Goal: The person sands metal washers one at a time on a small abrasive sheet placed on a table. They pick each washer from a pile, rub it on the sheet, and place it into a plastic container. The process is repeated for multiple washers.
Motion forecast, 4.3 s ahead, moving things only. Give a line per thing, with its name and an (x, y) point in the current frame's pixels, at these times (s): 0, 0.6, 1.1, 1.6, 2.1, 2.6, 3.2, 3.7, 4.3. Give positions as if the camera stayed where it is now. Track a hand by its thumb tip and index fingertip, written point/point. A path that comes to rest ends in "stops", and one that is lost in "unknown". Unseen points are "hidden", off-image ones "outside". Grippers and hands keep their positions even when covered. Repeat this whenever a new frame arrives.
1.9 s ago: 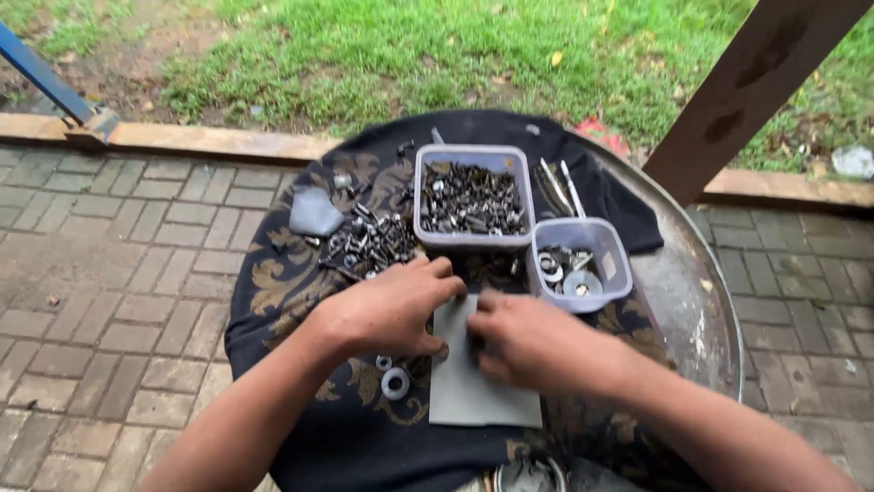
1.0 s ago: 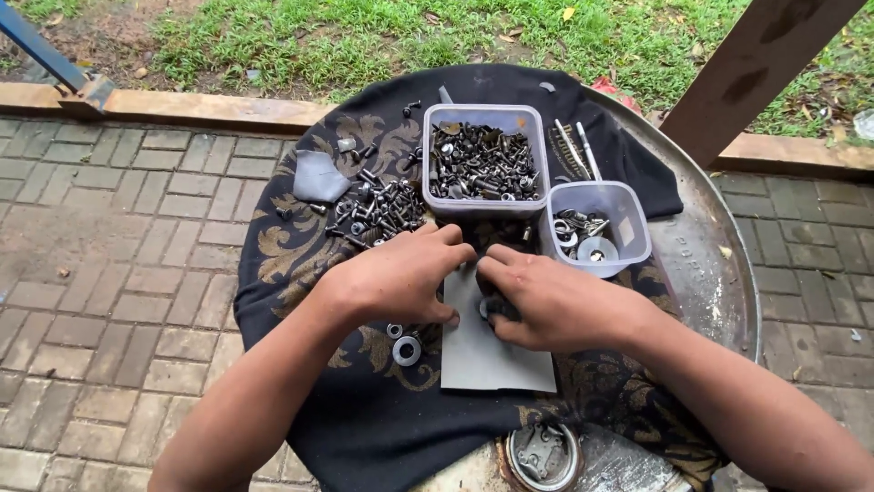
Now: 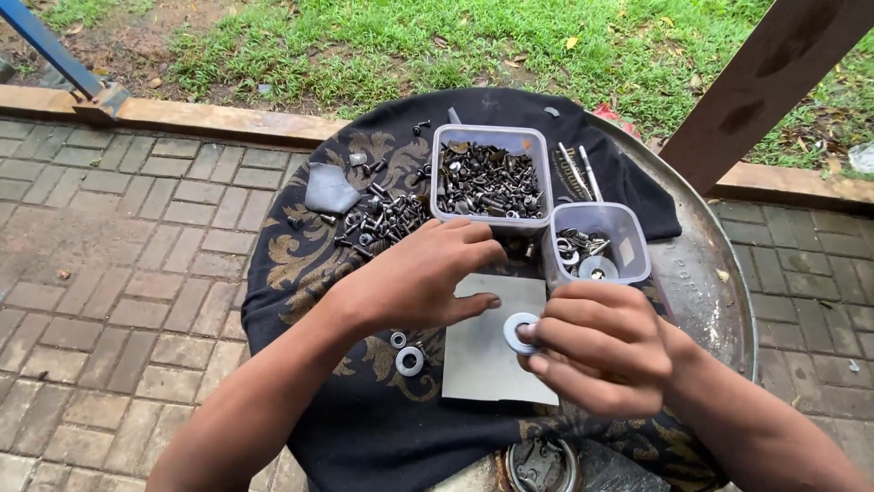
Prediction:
large silver washer: (522, 332) (546, 360) (527, 360) (420, 383) stops
left hand: (498, 306)/(499, 271) (509, 302)/(509, 269) (502, 296)/(495, 268) (482, 281)/(471, 253) (481, 280)/(474, 262) (534, 283)/(534, 269) (509, 372)/(489, 358) (475, 394)/(478, 392) (462, 358)/(488, 383)
right hand: (527, 361)/(546, 362) (553, 354)/(637, 395) (543, 372)/(576, 364) (437, 346)/(435, 316) (521, 261)/(530, 249) (570, 240)/(558, 226) (572, 245)/(556, 244) (568, 251)/(557, 247) (558, 234)/(549, 218)

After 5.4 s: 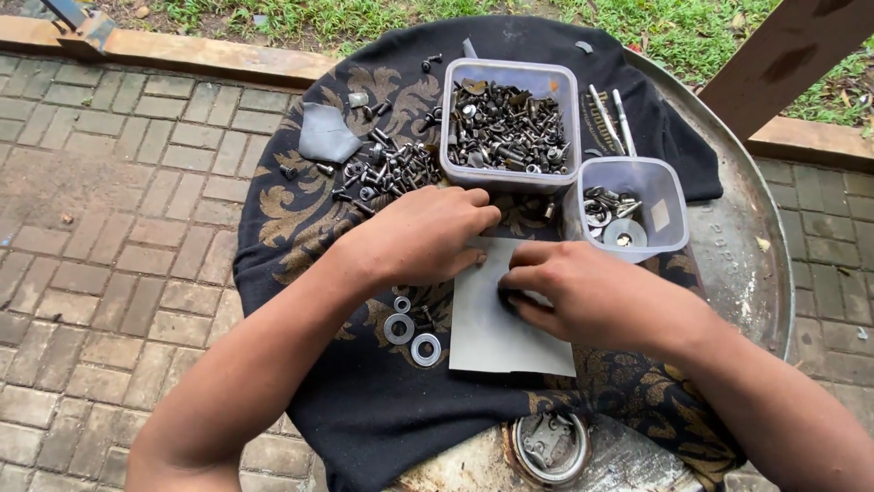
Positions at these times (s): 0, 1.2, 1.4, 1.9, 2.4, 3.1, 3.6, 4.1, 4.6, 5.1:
gray abrasive sheet: (511, 306) (503, 303) (504, 302) (505, 303) (504, 303) (502, 302) (503, 302) (499, 303) (501, 303) (482, 258)
small dark metal washer: (507, 295) (484, 301) hidden hidden hidden hidden hidden hidden hidden hidden
left hand: (477, 254)/(479, 232) (468, 321)/(495, 255) (468, 322)/(495, 249) (469, 326)/(496, 252) (468, 321)/(489, 249) (465, 325)/(474, 253) (470, 271)/(477, 237) (470, 275)/(481, 231) (473, 272)/(481, 236) (468, 221)/(425, 227)
right hand: (520, 303)/(510, 298) (495, 324)/(494, 327) (491, 326)/(494, 335) (503, 305)/(494, 309) (508, 286)/(525, 291) (514, 338)/(526, 337) (500, 342)/(518, 340) (502, 356)/(515, 359) (512, 358)/(528, 357) (516, 304)/(528, 293)

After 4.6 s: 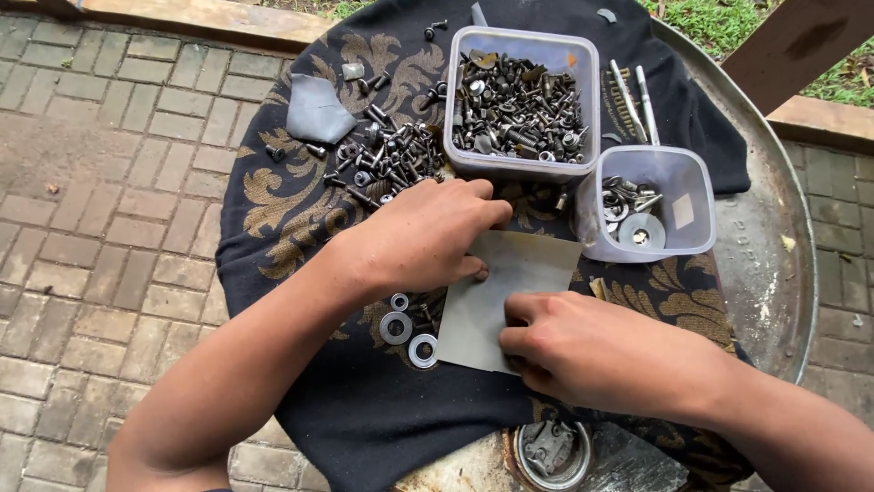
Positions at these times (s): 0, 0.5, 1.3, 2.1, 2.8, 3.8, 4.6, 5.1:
gray abrasive sheet: (507, 303) (490, 258) (486, 264) (491, 283) (481, 259) (494, 284) stops
small dark metal washer: hidden hidden (520, 278) (527, 288) (550, 255) hidden hidden hidden
left hand: (478, 270)/(489, 232) (477, 219)/(429, 223) (460, 216)/(479, 180) (473, 235)/(456, 236) (506, 261)/(466, 272) (476, 298)/(435, 295) (485, 318)/(477, 267) (481, 315)/(484, 260)
right hand: (517, 366)/(535, 366) (524, 308)/(538, 296) (529, 291)/(517, 275) (534, 298)/(526, 290) (551, 280)/(553, 263) (524, 298)/(540, 296) (529, 310)/(543, 320) (528, 291)/(534, 287)

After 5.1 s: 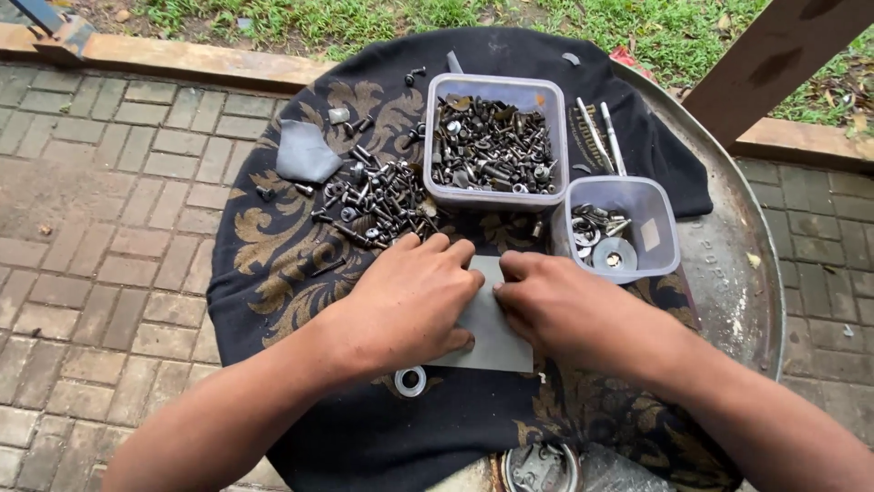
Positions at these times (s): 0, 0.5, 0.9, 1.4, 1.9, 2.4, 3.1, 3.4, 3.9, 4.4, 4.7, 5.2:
right hand: (508, 315)/(514, 311) (501, 332)/(516, 338) (519, 363)/(523, 363) (530, 332)/(531, 339) (511, 317)/(525, 326) (507, 313)/(513, 313) (503, 359)/(504, 355) (516, 331)/(506, 329) (507, 332)/(503, 335) (508, 338)/(502, 336) (517, 320)/(511, 313) (516, 317)/(515, 306)

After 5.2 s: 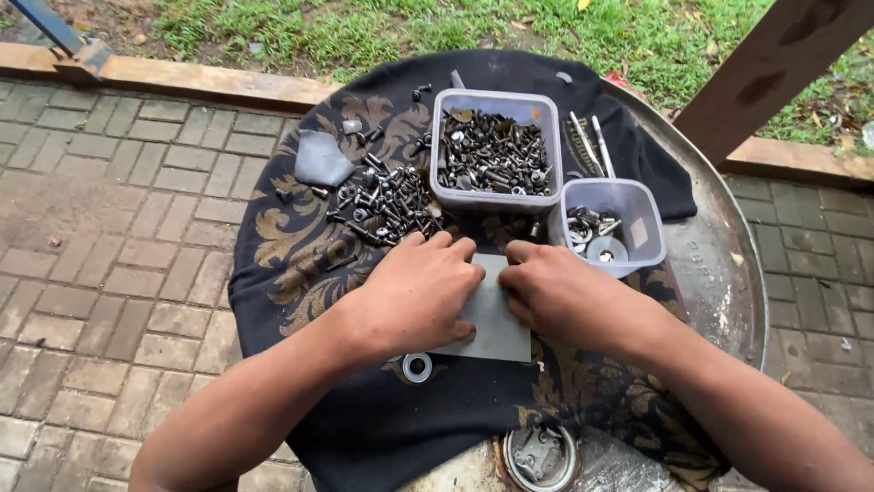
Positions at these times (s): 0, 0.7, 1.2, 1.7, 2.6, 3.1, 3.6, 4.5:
right hand: (515, 306)/(514, 296) (507, 326)/(503, 322) (512, 317)/(500, 318) (525, 304)/(521, 305) (507, 351)/(488, 329) (499, 350)/(483, 332) (504, 347)/(488, 326) (510, 313)/(502, 295)

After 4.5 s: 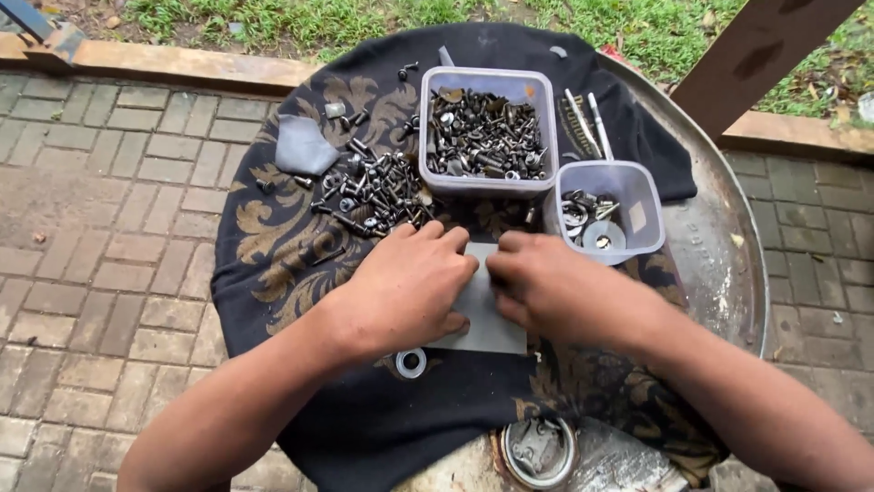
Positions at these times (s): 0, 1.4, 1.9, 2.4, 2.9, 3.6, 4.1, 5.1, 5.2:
right hand: (505, 305)/(496, 286) (492, 323)/(484, 308) (501, 320)/(493, 305) (504, 316)/(502, 302) (503, 305)/(501, 289) (488, 329)/(482, 320) (491, 316)/(491, 296) (514, 314)/(494, 293) (496, 279)/(502, 297)

